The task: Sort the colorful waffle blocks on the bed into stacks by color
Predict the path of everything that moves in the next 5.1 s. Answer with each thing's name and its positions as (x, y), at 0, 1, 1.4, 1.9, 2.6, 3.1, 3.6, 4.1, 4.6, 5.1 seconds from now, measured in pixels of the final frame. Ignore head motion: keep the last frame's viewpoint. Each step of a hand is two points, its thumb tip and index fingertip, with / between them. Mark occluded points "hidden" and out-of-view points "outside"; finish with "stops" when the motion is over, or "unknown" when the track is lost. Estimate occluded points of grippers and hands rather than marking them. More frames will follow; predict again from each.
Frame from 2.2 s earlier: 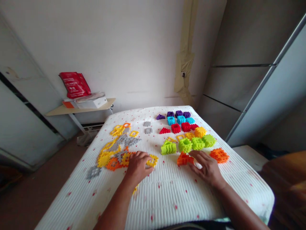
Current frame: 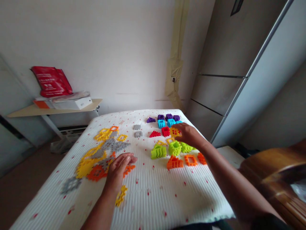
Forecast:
yellow square waffle block: (175, 132) (178, 137) (179, 138) (179, 138) (179, 138) (179, 138) (179, 138) (179, 138) (179, 138) hidden
yellow square waffle block: hidden hidden hidden (114, 165) (116, 163) (130, 169) (131, 167) (141, 172) (142, 170) (181, 134)
left hand: (129, 157)/(131, 156) (128, 157)/(130, 158) (125, 156)/(127, 157) (108, 165)/(110, 163) (113, 165)/(115, 161) (121, 177)/(129, 169) (125, 174)/(127, 167) (133, 179)/(135, 173) (132, 174)/(132, 164) (129, 170)/(127, 162)

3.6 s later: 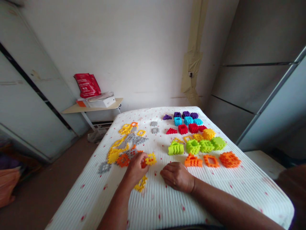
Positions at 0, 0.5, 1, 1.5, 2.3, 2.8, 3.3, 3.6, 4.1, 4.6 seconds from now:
yellow square waffle block: (150, 159) (159, 165) (161, 163) (200, 132) (197, 136) stops
yellow hollow square block: (142, 133) (142, 133) (142, 133) (142, 133) (142, 133) (142, 133) (142, 133) (142, 133) (143, 131) (147, 145)
left hand: (145, 165)/(147, 159) (152, 171)/(154, 165) (152, 166)/(151, 156) (149, 162)/(147, 154) (148, 161)/(147, 155) (131, 155)/(133, 153) (136, 142)/(137, 140) (143, 136)/(141, 136) (144, 135)/(143, 134) (141, 147)/(144, 148)
right hand: (164, 175)/(163, 177) (163, 172)/(159, 160) (165, 169)/(160, 156) (205, 135)/(198, 128) (204, 138)/(196, 134) (182, 147)/(181, 149) (161, 182)/(166, 186) (162, 181)/(166, 185) (161, 182)/(166, 184) (165, 168)/(161, 169)

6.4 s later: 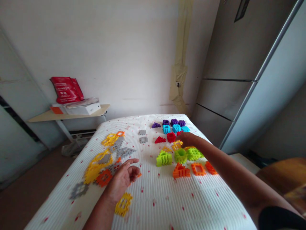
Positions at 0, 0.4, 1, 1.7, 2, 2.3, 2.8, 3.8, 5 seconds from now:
yellow square waffle block: hidden hidden (107, 140) (115, 137) (117, 138) (120, 141) (126, 158) stops
left hand: (130, 163)/(136, 162) (130, 162)/(136, 162) (118, 155)/(121, 155) (120, 142)/(115, 138) unknown
right hand: (184, 147)/(175, 142) (183, 147)/(174, 143) (177, 137)/(176, 137) (163, 161)/(162, 164) (156, 172)/(157, 177) (147, 194)/(153, 199) (146, 198)/(152, 201) (145, 197)/(151, 199) (145, 196)/(150, 198)

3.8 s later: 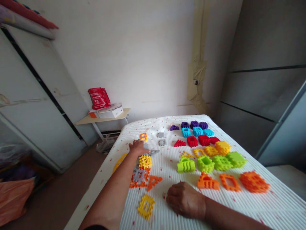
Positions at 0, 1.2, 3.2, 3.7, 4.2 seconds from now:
gray solid square block: hidden (141, 159) (161, 134) stops
left hand: (149, 152)/(145, 144) (146, 164)/(145, 159) (158, 139)/(163, 132) (160, 138)/(161, 133) (161, 138)/(161, 133)

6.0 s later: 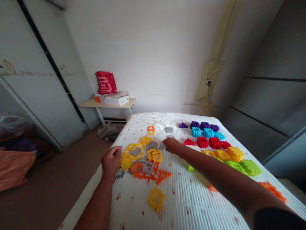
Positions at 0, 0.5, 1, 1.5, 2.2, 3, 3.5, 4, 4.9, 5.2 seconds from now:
gray triangular block: (162, 147) (162, 147) (167, 149) (170, 150) hidden (169, 150) stops
gray square waffle block: (153, 145) (153, 145) (153, 145) (153, 145) (153, 143) (156, 138) (160, 146) (157, 144) (169, 129) (168, 129)
right hand: (168, 147)/(165, 146) (165, 145)/(163, 145) (171, 149)/(169, 148) (172, 148)/(169, 147) (155, 144)/(156, 141) (156, 137)/(157, 134) unknown

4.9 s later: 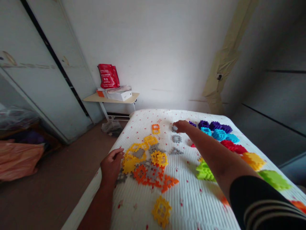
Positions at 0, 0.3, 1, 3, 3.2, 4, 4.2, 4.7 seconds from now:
orange hollow square block: (155, 127) (155, 127) hidden (273, 208) (273, 207) (269, 208) stops

